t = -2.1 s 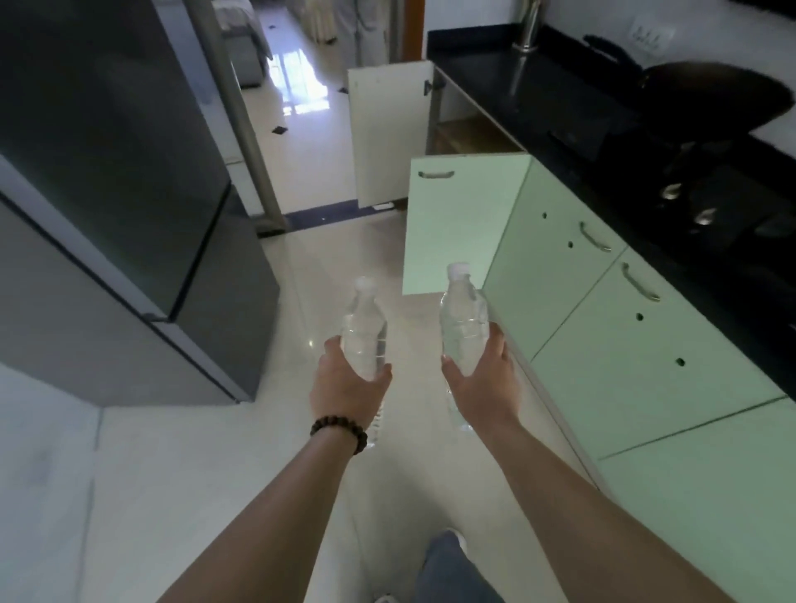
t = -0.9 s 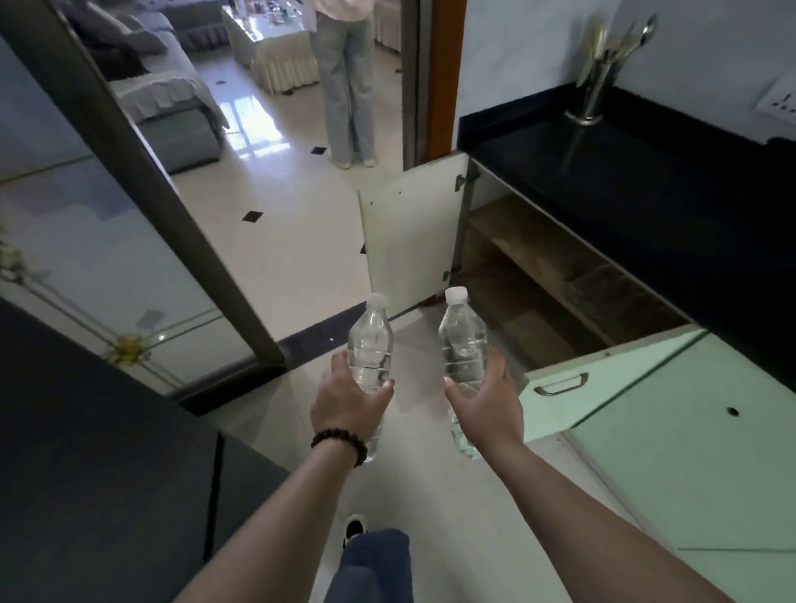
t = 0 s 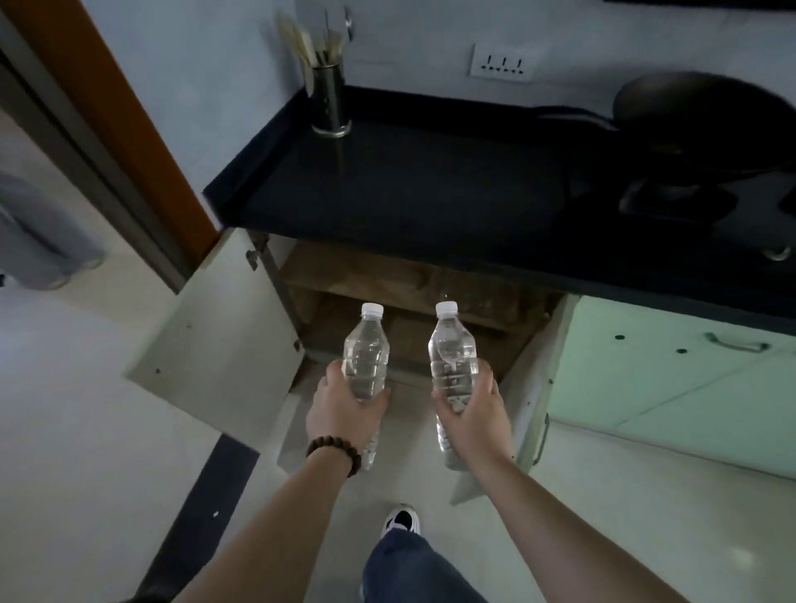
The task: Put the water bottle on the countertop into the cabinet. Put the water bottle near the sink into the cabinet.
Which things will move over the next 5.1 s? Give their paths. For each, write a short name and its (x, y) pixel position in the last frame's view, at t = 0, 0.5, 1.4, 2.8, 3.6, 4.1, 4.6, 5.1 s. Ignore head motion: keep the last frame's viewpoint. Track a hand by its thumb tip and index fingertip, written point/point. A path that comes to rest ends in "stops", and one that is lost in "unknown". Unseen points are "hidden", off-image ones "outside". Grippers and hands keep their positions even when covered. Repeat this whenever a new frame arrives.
small clear water bottle: (366, 377) (382, 319) (415, 269) (413, 279) stops
small clear water bottle: (454, 377) (452, 337) (449, 274) hidden hidden hidden hidden hidden
left hand: (386, 387)/(354, 370) (396, 338)/(375, 327) (433, 268)/(411, 256) (421, 315)/(418, 292) (539, 412)/(553, 367) outside outside outside
right hand: (436, 388)/(472, 360) (436, 348)/(471, 337) (435, 267)/(448, 269) (438, 306)/(470, 291) (563, 462)/(622, 482) outside outside outside

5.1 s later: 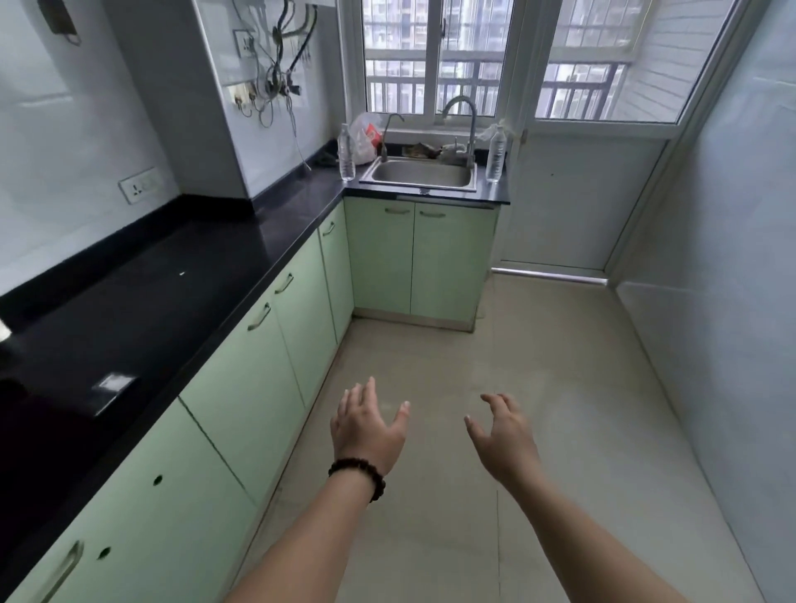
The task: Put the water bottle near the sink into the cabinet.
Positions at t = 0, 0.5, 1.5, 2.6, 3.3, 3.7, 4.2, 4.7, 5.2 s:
tall clear water bottle: (346, 153) (346, 153) (346, 153) (361, 144) (454, 147) (462, 154) (442, 156) (388, 192) (404, 321)
tall clear water bottle: (496, 154) (496, 154) (496, 154) (496, 154) (496, 154) (496, 152) (478, 142) (415, 176) (389, 276)
left hand: (403, 398)/(367, 373) (411, 261)/(388, 250) (389, 172)/(373, 171) (371, 143)/(360, 143) (463, 145)/(453, 145) (473, 151)/(461, 151) (453, 152)/(441, 153) (395, 180)/(385, 187) (400, 297)/(399, 315)
right hand: (468, 415)/(485, 396) (459, 275)/(470, 269) (420, 178)/(424, 175) (399, 158)/(403, 156) (485, 151)/(502, 148) (485, 150)/(504, 145) (472, 138)/(479, 133) (410, 171)/(410, 167) (389, 272)/(378, 265)

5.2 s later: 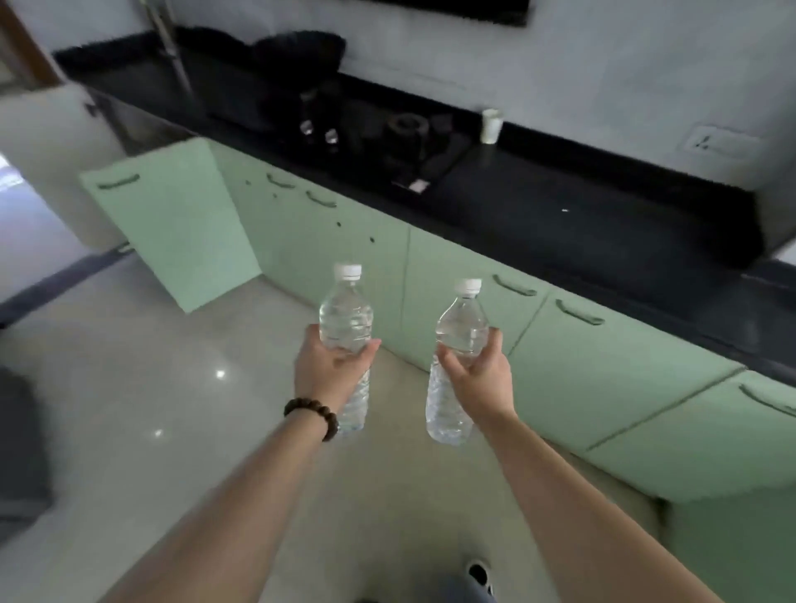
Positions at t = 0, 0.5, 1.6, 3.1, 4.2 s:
tall clear water bottle: (346, 348) (125, 290) outside (27, 75) (166, 146)
tall clear water bottle: (456, 362) (280, 273) (17, 185) (93, 132) (190, 179)
left hand: (375, 340)/(343, 332) (167, 289)/(137, 300) outside (68, 110)/(69, 114) (185, 144)/(190, 148)
right hand: (439, 344)/(470, 340) (247, 260)/(277, 250) outside (75, 105)/(90, 114) (176, 163)/(188, 165)

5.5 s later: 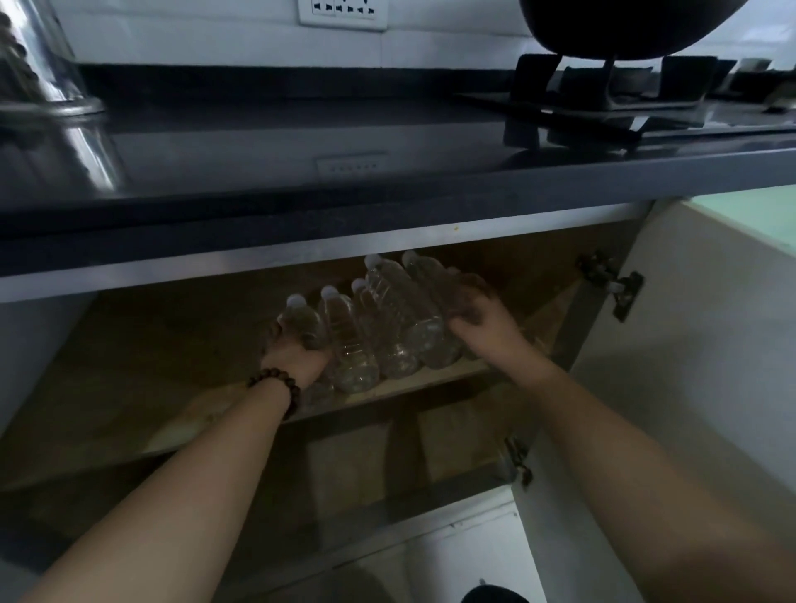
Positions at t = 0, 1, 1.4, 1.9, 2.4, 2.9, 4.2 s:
small clear water bottle: (405, 307) (405, 307) (405, 307) (405, 307) (405, 307) (456, 295) (464, 282)
tall clear water bottle: (308, 344) (331, 327) (371, 305) (398, 306) (404, 304) (401, 305) (429, 291)
tall clear water bottle: (444, 293) (478, 291) (478, 291) (483, 290) (492, 285) (504, 283) (504, 283)
left hand: (345, 328)/(301, 310) (376, 364)/(350, 321) (406, 339)/(372, 298) (427, 352)/(381, 280) (435, 350)/(387, 280) (427, 354)/(379, 282) (416, 355)/(378, 298)
right hand: (444, 311)/(446, 283) (480, 325)/(485, 280) (479, 326)/(485, 284) (484, 318)/(491, 275) (493, 315)/(503, 275) (452, 326)/(455, 287) (438, 308)/(435, 286)

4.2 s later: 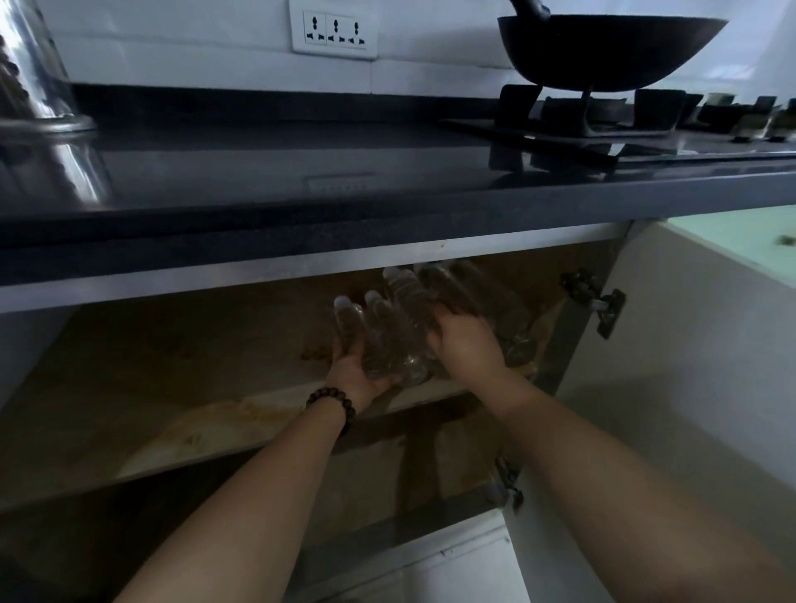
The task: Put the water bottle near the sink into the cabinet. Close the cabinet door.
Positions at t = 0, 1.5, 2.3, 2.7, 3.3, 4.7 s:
pale green cabinet door: (682, 385) (682, 385) (682, 385) (682, 385) (766, 483) (496, 360)

